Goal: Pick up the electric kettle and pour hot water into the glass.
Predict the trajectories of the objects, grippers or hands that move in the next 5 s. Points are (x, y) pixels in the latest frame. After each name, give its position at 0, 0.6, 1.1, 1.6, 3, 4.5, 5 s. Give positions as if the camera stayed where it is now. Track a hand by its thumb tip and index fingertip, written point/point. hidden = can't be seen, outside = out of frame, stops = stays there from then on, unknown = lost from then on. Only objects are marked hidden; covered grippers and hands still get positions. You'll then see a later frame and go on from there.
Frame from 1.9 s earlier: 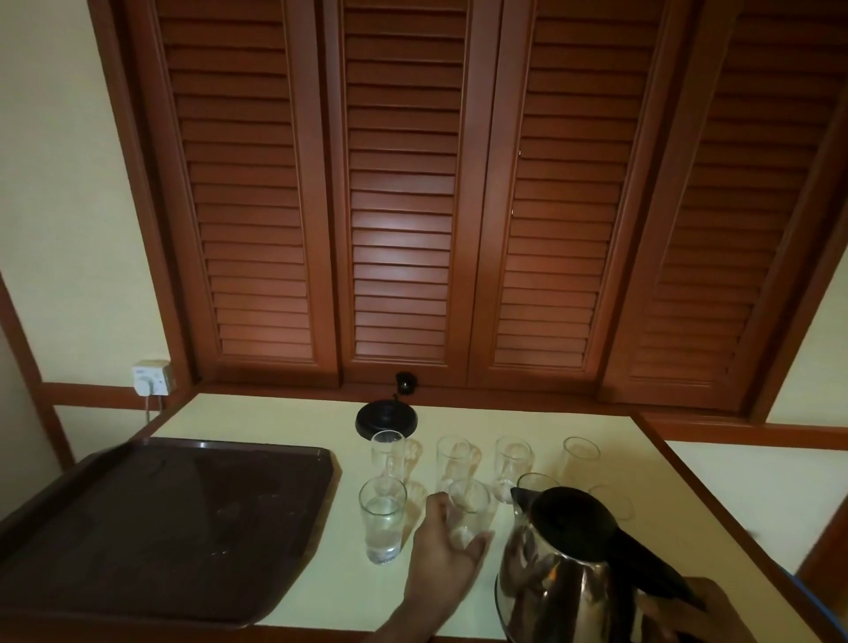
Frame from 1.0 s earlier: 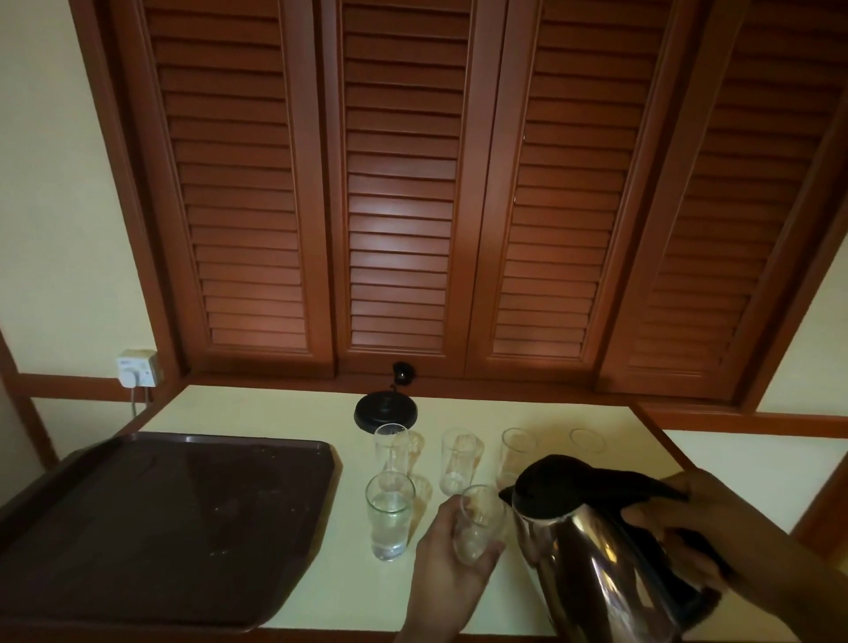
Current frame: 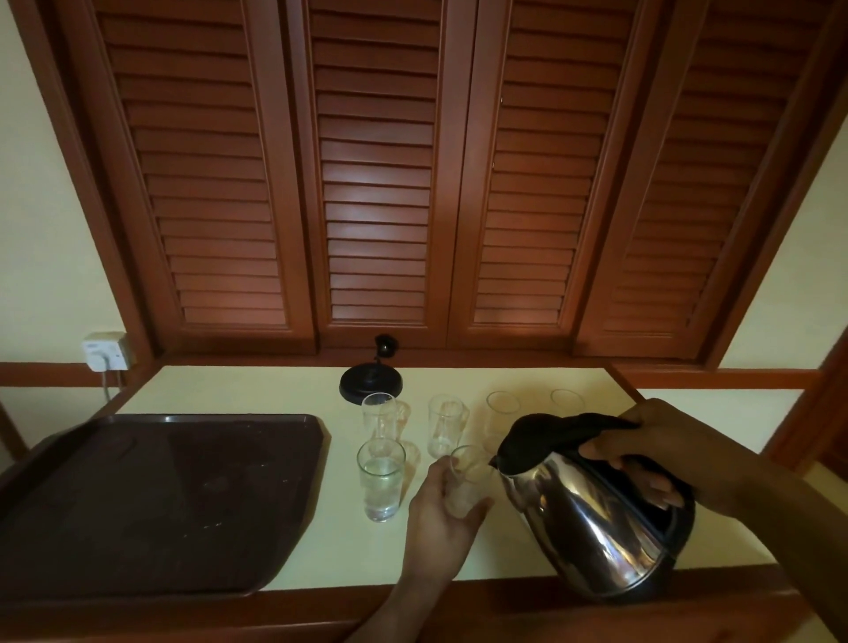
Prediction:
steel electric kettle: (583, 510) (588, 510) (587, 507) (589, 511) (627, 522) (650, 502) (680, 505)
clear drinking glass: (466, 480) (467, 480) (468, 480) (469, 482) (460, 469) stops
green-rimmed drinking glass: (539, 449) (539, 449) (539, 449) (539, 449) (539, 449) (551, 452) (557, 459)
left hand: (493, 500)/(461, 457) (491, 502)/(463, 461) (494, 503)/(464, 459) (493, 503)/(463, 461) (491, 488)/(461, 451) (560, 472)/(527, 435) (562, 480)/(532, 446)
right hand: (607, 467)/(623, 483) (582, 474)/(627, 479) (589, 452)/(628, 471) (587, 453)/(627, 474) (691, 527)/(702, 558) (746, 529)/(728, 548) (757, 490)/(744, 509)

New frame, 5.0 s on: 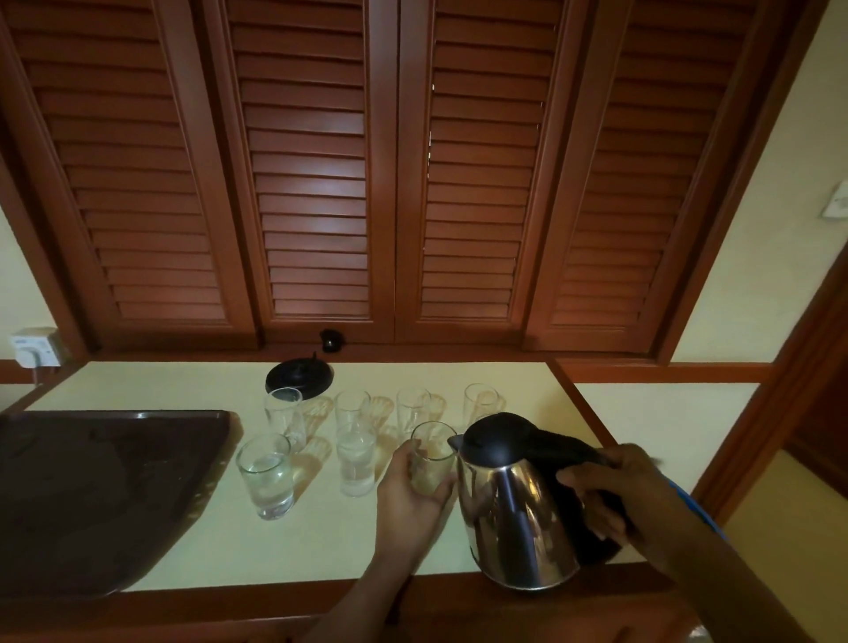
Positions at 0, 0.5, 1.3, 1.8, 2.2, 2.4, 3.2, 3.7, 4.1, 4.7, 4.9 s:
steel electric kettle: (519, 504) (537, 496) (542, 482) (548, 478) (548, 479) (547, 480) (543, 479) (542, 479) (538, 495) (597, 521) (618, 515)
left hand: (455, 477)/(428, 443) (462, 482)/(434, 445) (460, 477)/(425, 440) (462, 477)/(427, 441) (461, 475)/(426, 440) (464, 477)/(428, 439) (462, 480)/(433, 443) (461, 479)/(437, 447) (462, 474)/(430, 440) (456, 479)/(419, 449) (445, 496)/(407, 474)
right hand: (578, 488)/(592, 508) (547, 442)/(579, 461) (535, 420)/(569, 437) (538, 413)/(571, 431) (538, 413)/(570, 431) (539, 414)/(570, 432) (531, 416)/(562, 434) (528, 414)/(561, 435) (551, 438)/(576, 464) (661, 523)/(684, 558) (686, 523)/(709, 555)

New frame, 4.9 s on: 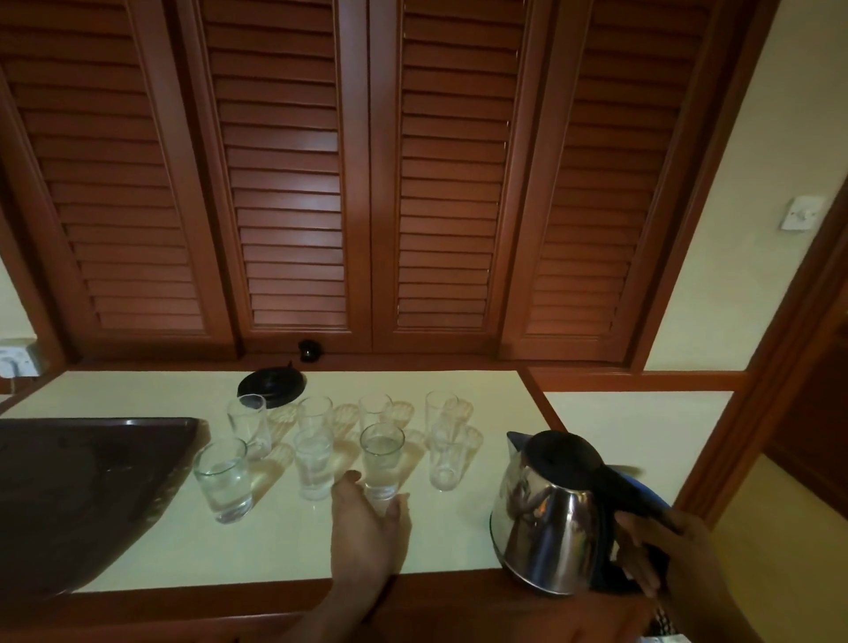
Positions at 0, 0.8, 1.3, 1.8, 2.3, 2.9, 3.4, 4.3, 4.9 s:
steel electric kettle: (556, 514) (565, 496) (567, 490) (573, 477) (575, 468) (573, 465) stops
slim clear drinking glass: (448, 459) (448, 459) (457, 454) (469, 468) stops
left hand: (397, 500)/(362, 478) (484, 487)/(433, 454) (478, 470)/(455, 447) (486, 488)/(458, 451) (489, 485)/(473, 450) (488, 482)/(475, 452) (486, 483)/(468, 448) stops
right hand: (619, 521)/(637, 551) (622, 509)/(643, 536) (631, 473)/(637, 501) (578, 423)/(605, 442) (568, 413)/(596, 430) (562, 412)/(590, 426) (559, 410)/(590, 422) (555, 409)/(584, 419) (551, 405)/(578, 416)

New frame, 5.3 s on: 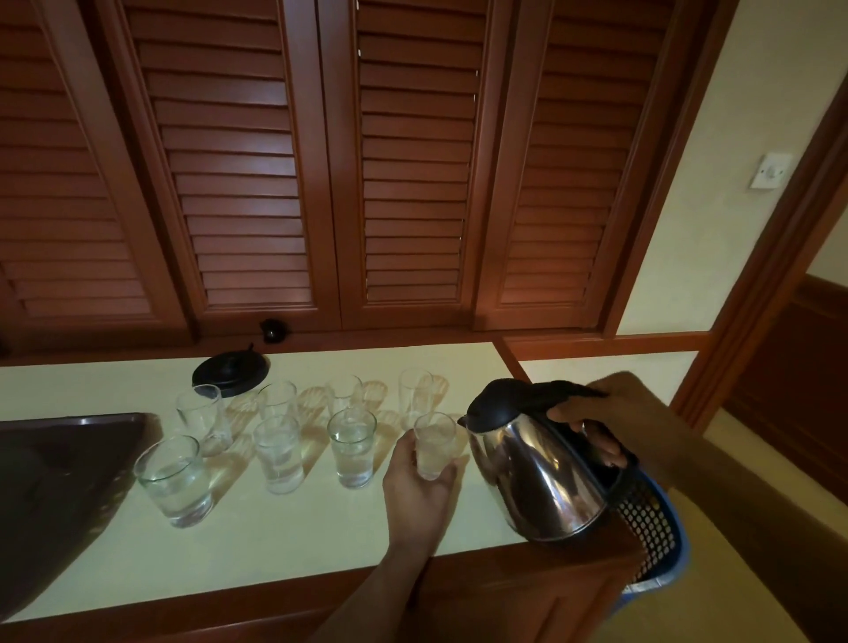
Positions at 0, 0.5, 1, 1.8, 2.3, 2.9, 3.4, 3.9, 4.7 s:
steel electric kettle: (539, 461) (541, 448) (521, 428) (500, 408) (500, 398) (507, 357) (524, 352) stops
slim clear drinking glass: (415, 395) (415, 395) (415, 395) (418, 389) (422, 384) (423, 364) (428, 368) stops
left hand: (457, 461)/(429, 428) (464, 457)/(429, 426) (431, 423)/(400, 397) (421, 406)/(401, 373) (436, 396)/(414, 371) (442, 374)/(422, 350) (445, 377)/(428, 352) (449, 380)/(430, 355) (449, 383)/(431, 359)
right hand: (556, 412)/(579, 432) (594, 445)/(609, 470) (570, 437)/(579, 453) (553, 390)/(565, 421) (560, 391)/(566, 422) (547, 309)/(559, 332) (510, 293)/(549, 306) (491, 299)/(528, 312) (498, 292)/(528, 300)

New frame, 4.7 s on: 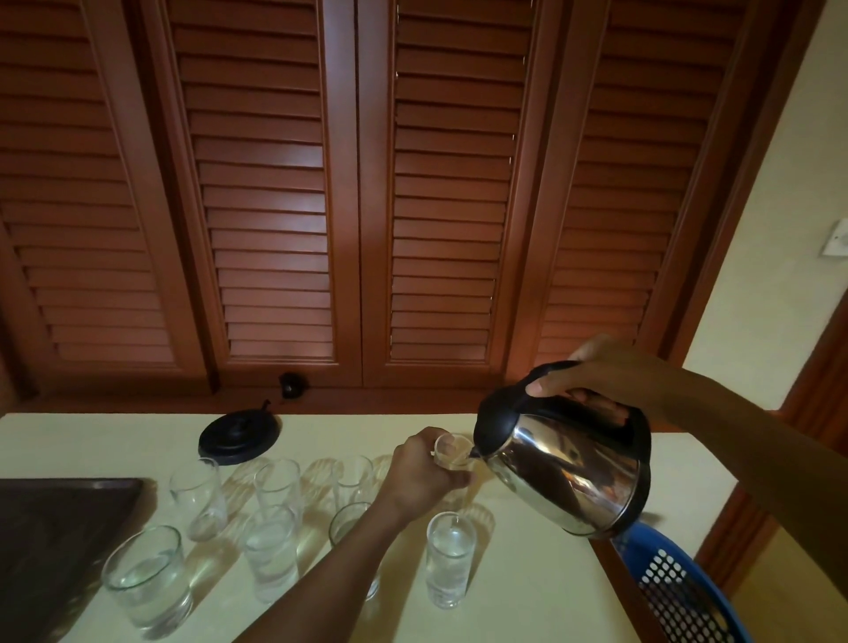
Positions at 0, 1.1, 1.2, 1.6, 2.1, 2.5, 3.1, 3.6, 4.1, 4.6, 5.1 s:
steel electric kettle: (563, 453) (567, 448) (567, 447) (567, 447) (570, 449) (569, 449) (569, 474) (542, 455) (487, 421) (473, 402) (461, 403)
slim clear drinking glass: (453, 464) (457, 466) (457, 467) (456, 467) (457, 469) (458, 468) (456, 473) (453, 487) (448, 496) stops
clear drinking glass: (352, 480) (352, 480) (352, 480) (352, 480) (352, 480) (352, 480) (352, 480) (352, 480) (352, 480) (366, 468) (372, 440)
left hand: (473, 478)/(453, 445) (475, 483)/(456, 450) (475, 484)/(456, 451) (474, 485)/(456, 449) (476, 485)/(455, 449) (476, 485)/(455, 450) (474, 491)/(453, 456) (463, 509)/(446, 464) (365, 474)/(354, 435) (372, 495)/(362, 453) (392, 452)/(382, 422)
right hand: (533, 381)/(571, 395) (518, 390)/(552, 395) (521, 392)/(556, 395) (521, 393)/(548, 397) (521, 389)/(554, 397) (519, 393)/(551, 398) (565, 400)/(592, 416) (600, 408)/(608, 428) (553, 376)/(560, 402) (497, 339)/(536, 375) (448, 341)/(478, 363)

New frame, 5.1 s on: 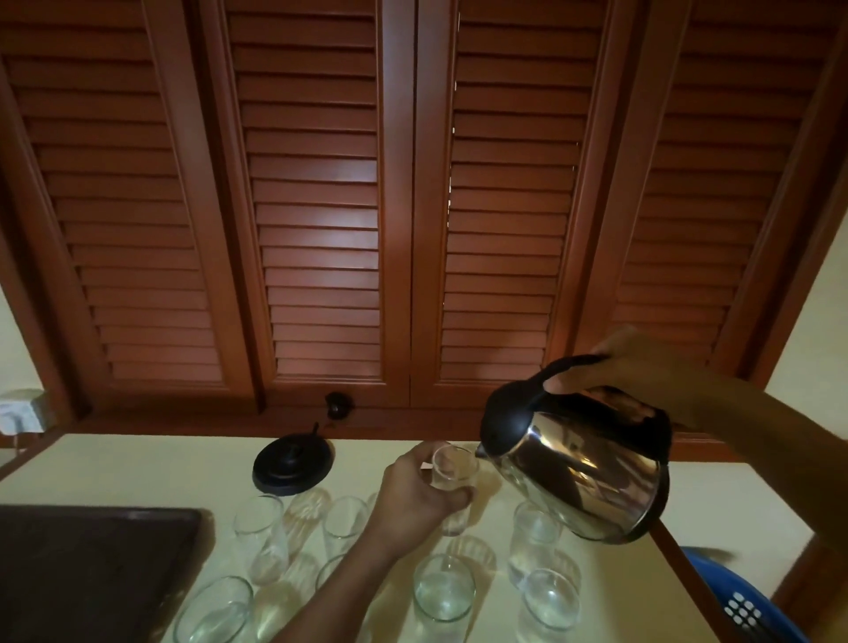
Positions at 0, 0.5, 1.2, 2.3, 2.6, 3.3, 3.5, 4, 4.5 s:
steel electric kettle: (575, 452) (557, 452) (554, 444) (546, 457) (554, 465) (560, 471) (564, 476) (575, 472) (521, 459)
clear drinking glass: (454, 483) (449, 488) (446, 484) (451, 500) (452, 504) (454, 505) (453, 505) (451, 517) (445, 532)
left hand: (473, 495)/(459, 460) (468, 507)/(457, 466) (466, 501)/(453, 465) (472, 518)/(453, 475) (473, 522)/(453, 478) (474, 525)/(451, 482) (471, 524)/(452, 483) (464, 534)/(453, 493) (390, 489)/(388, 442)
right hand: (555, 378)/(593, 405) (525, 382)/(555, 392) (510, 383)/(542, 388) (492, 402)/(526, 400) (493, 401)/(529, 402) (499, 408)/(537, 412) (513, 409)/(547, 414) (608, 409)/(639, 432) (611, 404)/(619, 435)

